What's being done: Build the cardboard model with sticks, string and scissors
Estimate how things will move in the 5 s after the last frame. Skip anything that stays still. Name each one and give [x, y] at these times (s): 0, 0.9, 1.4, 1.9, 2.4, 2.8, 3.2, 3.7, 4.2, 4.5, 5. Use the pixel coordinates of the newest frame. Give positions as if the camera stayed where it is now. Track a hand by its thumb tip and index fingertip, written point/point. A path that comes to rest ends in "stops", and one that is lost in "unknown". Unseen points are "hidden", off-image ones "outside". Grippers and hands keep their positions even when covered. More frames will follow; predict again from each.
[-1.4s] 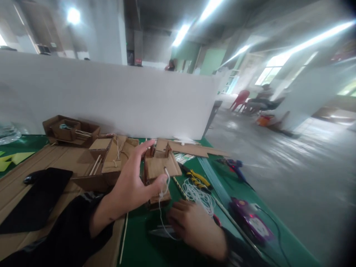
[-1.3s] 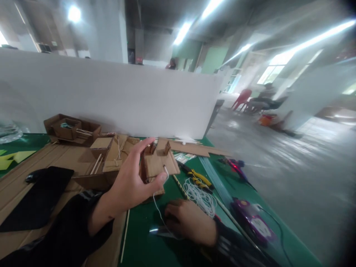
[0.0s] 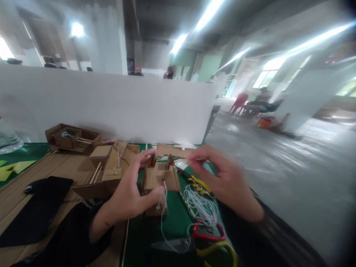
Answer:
small cardboard model with sticks: [160, 182] [156, 189] [151, 193] [154, 197] [156, 198] [155, 190] [155, 187] [155, 185] stops
short wooden stick: [188, 159] [173, 164] [179, 165] [169, 164] [162, 168] [163, 163] [157, 162] [159, 160] [158, 159] stops
piece of white string: [163, 217] [153, 207] [139, 212] [139, 213] [143, 214] [148, 208] [151, 210] [160, 209] stops
left hand: [159, 185]/[154, 151] [154, 163]/[152, 153] [151, 168]/[152, 158] [154, 172]/[159, 161] [157, 170]/[159, 160] [152, 161]/[156, 155] [150, 162]/[150, 155] [148, 159]/[149, 159] [147, 158]/[148, 158] [146, 158]/[148, 157] [144, 160]/[147, 157]
right hand: [190, 162]/[187, 163] [180, 163]/[180, 164] [183, 164]/[179, 164] [175, 169]/[165, 165] [176, 178]/[162, 173] [171, 167]/[162, 160] [170, 168]/[158, 157] [172, 164]/[160, 153] [172, 161]/[167, 160] stops

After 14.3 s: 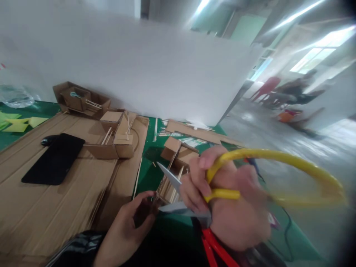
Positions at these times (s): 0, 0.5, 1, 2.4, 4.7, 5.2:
small cardboard model with sticks: [175, 169] [171, 168] [169, 166] [167, 164] [178, 163] hidden
scissors with red and yellow handles: [207, 210] [177, 206] [172, 206] [169, 200] [170, 195] [157, 204]
right hand: [253, 158]/[213, 169] [207, 166]/[179, 174] [196, 168]/[171, 174] [170, 161]/[152, 173] [137, 169]/[131, 171] [149, 205]/[158, 176]

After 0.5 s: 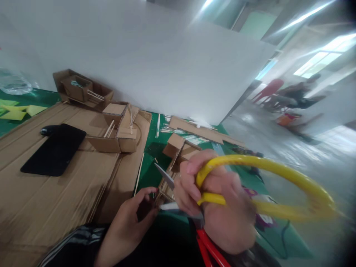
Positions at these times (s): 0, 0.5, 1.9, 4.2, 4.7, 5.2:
small cardboard model with sticks: [175, 165] [173, 163] [171, 161] [183, 160] hidden hidden
scissors with red and yellow handles: [197, 208] [193, 207] [192, 201] [186, 195] [173, 204] [176, 205]
right hand: [234, 166]/[196, 173] [223, 168]/[187, 172] [194, 159]/[168, 171] [149, 165]/[143, 167] [164, 204]/[173, 174] [181, 221]/[202, 212]

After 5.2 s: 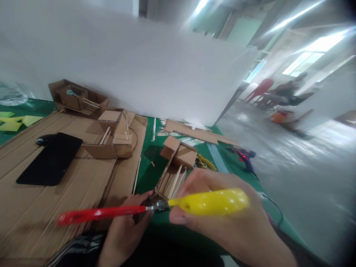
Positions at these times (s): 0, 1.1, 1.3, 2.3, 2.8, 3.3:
small cardboard model with sticks: hidden [170, 164] [170, 162] [177, 160] [177, 160] [181, 162]
scissors with red and yellow handles: [164, 205] [172, 199] [168, 199] [155, 201] [156, 200] hidden
right hand: [169, 219]/[188, 209] [196, 131]/[186, 182] [190, 132]/[181, 182] [183, 170]/[161, 203] [180, 166]/[159, 195] unknown

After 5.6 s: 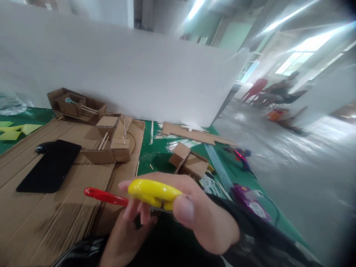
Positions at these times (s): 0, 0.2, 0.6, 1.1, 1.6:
small cardboard model with sticks: [185, 168] [175, 162] [180, 175] [174, 197] [173, 197]
scissors with red and yellow handles: [142, 202] [142, 207] [157, 196] [157, 189] [153, 190]
left hand: [154, 212]/[155, 208] [157, 214]/[156, 199] [154, 210]/[158, 206] [149, 206]/[152, 201] [149, 206]/[152, 202]
right hand: [174, 194]/[126, 195] [174, 190]/[140, 187] [197, 171]/[157, 168] [212, 137]/[170, 154] [208, 128]/[165, 155]

